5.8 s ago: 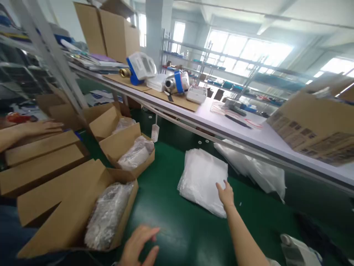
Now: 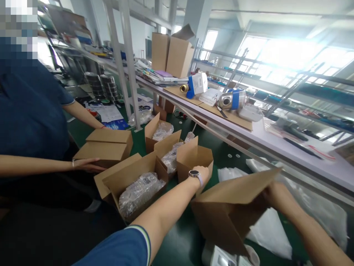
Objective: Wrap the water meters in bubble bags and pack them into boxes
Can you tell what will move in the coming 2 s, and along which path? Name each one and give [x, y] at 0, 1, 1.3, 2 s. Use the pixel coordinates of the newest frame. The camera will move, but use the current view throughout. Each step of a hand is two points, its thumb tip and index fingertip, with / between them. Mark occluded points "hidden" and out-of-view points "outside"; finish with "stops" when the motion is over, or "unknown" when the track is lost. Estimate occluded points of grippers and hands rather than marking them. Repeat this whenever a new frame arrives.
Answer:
white and blue water meter: [220, 257] [226, 251] [229, 262] [230, 264]
clear bubble bag: hidden [258, 207] [279, 215] [167, 230]
brown cardboard box: [232, 214] [218, 187] stops
left hand: [206, 172]/[207, 171] [225, 252]/[216, 227] [230, 261]/[220, 241] [152, 244]/[156, 242]
right hand: [262, 185]/[254, 183] [260, 226]/[259, 225] [280, 230]/[275, 228] outside

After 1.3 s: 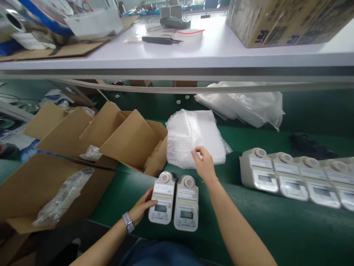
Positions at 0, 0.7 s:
white and blue water meter: [162, 199] [152, 203]
clear bubble bag: [194, 137] [116, 205]
left hand: [157, 200]/[160, 186] [100, 224]/[107, 220]
right hand: [193, 151]/[193, 151] [141, 224]/[159, 204]

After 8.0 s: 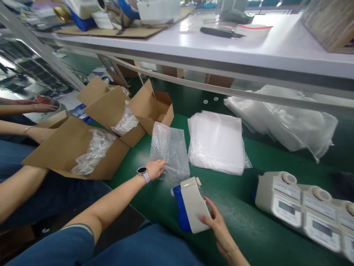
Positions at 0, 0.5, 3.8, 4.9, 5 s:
white and blue water meter: [191, 205] [180, 206] [172, 122] [128, 174] [132, 174]
clear bubble bag: [169, 153] [165, 167] [184, 129] [142, 173] [145, 173]
brown cardboard box: [155, 109] [155, 109] [149, 141] [139, 171] [142, 170]
left hand: [167, 167]/[166, 163] [176, 174]/[174, 184] [123, 148]/[123, 150] [93, 196]/[93, 202] [90, 197]/[92, 191]
right hand: [202, 212]/[205, 196] [177, 223]/[190, 204] [169, 131]/[175, 130] [130, 173]/[132, 162] [132, 166]/[141, 158]

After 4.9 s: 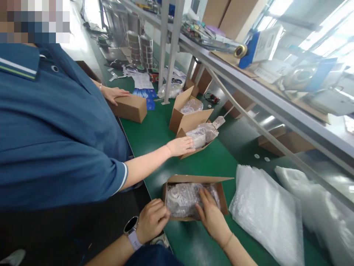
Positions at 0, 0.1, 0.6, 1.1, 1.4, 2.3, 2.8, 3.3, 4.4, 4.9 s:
brown cardboard box: [194, 198] [195, 198] [196, 197] [202, 218] [205, 218] [196, 206] [197, 189] [200, 184] hidden [156, 121]
cardboard box with wrapped meter: [187, 109] [187, 109] [187, 109] [187, 109] [187, 109] [187, 109] [187, 109] [187, 109] [191, 127] [172, 140]
left hand: [169, 214]/[167, 220] [169, 215]/[170, 208] [178, 183]/[181, 175] [173, 234]/[193, 229] [204, 236]/[206, 195] [195, 222]/[201, 201] [197, 213]/[202, 195] [191, 214]/[199, 196] unknown
right hand: [196, 202]/[195, 188] [197, 194]/[200, 185] [219, 218]/[225, 206] [210, 222]/[206, 206] [222, 220]/[210, 203] [206, 200]/[209, 187] [212, 184]/[215, 175] [213, 181]/[224, 183] [180, 142]/[178, 144] [182, 146]/[189, 142]

